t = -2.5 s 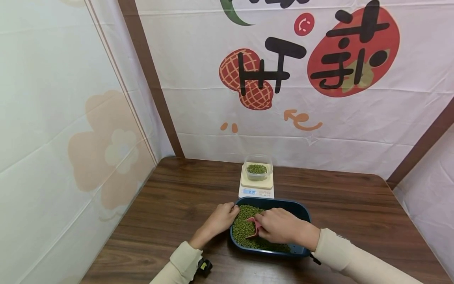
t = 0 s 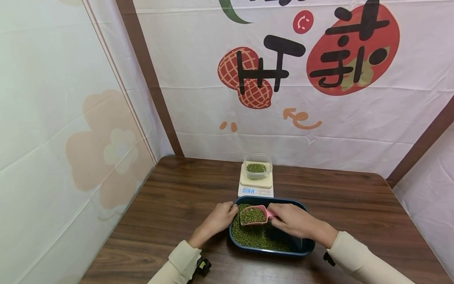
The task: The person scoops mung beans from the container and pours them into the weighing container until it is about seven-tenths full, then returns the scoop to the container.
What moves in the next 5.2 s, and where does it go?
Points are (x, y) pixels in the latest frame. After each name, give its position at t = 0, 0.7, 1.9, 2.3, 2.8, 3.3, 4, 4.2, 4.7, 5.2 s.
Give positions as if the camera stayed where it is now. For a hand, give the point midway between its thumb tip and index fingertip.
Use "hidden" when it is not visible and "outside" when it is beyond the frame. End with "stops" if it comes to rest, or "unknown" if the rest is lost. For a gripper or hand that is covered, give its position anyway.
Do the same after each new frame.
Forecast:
pink plastic scoop: (256, 215) (259, 209) (262, 194) (264, 188) (266, 181) (267, 176) (268, 169) (269, 167) stops
right hand: (260, 218) (263, 211) (266, 197) (268, 191) (269, 184) (269, 180) (272, 175) (272, 173) (271, 171) (270, 168)

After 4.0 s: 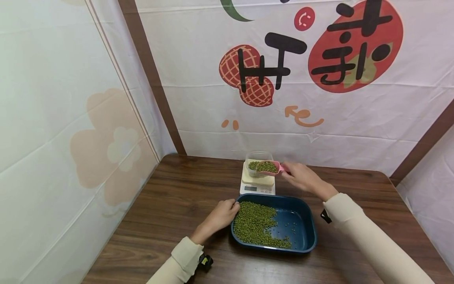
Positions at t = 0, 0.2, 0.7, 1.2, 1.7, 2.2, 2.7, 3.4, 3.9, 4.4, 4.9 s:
right hand: (273, 173) (274, 171) (273, 169) (272, 166) (270, 166) (270, 165) (270, 163) (270, 162) stops

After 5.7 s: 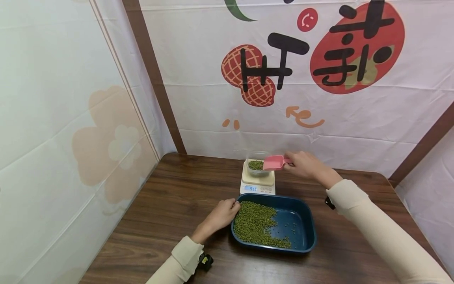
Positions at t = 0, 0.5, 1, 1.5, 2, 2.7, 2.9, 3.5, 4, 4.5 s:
pink plastic scoop: (275, 163) (280, 170) (287, 182) (290, 194) (293, 204) (294, 210) (293, 211) (287, 209) (281, 208) (274, 207)
right hand: (276, 165) (282, 172) (290, 184) (294, 195) (296, 203) (296, 210) (295, 212) (289, 211) (282, 209) (276, 208)

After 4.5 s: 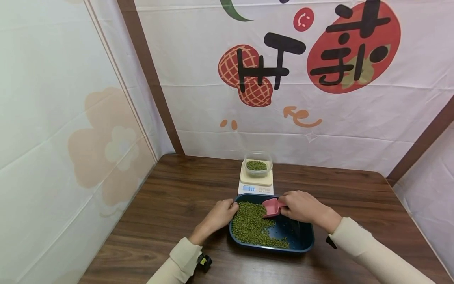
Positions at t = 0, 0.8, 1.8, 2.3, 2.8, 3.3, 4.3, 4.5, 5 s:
pink plastic scoop: (272, 207) (265, 206) (257, 207) (254, 208) (252, 209) (252, 210) (253, 206) (253, 206) (257, 205)
right hand: (274, 209) (266, 208) (256, 209) (253, 210) (251, 211) (251, 211) (256, 208) (258, 208) (261, 208)

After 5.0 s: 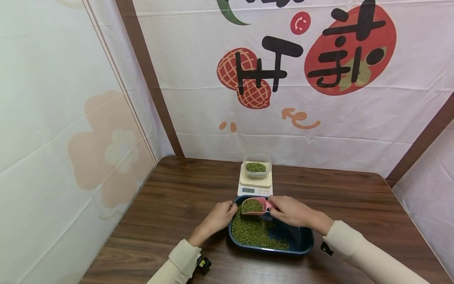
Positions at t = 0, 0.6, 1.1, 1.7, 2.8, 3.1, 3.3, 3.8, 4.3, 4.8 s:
pink plastic scoop: (256, 206) (259, 201) (262, 196) (263, 189) (264, 176) (264, 173) (265, 172) (266, 169) (266, 166) (268, 166)
right hand: (260, 209) (265, 204) (266, 200) (266, 193) (266, 179) (266, 178) (266, 176) (267, 173) (268, 171) (270, 170)

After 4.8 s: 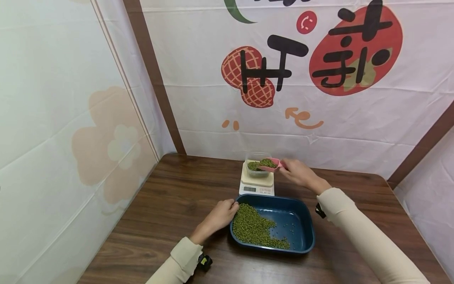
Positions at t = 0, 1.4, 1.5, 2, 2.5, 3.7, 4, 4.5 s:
right hand: (272, 169) (273, 167) (273, 167) (273, 165) (273, 164) (272, 160) (273, 160) (276, 164)

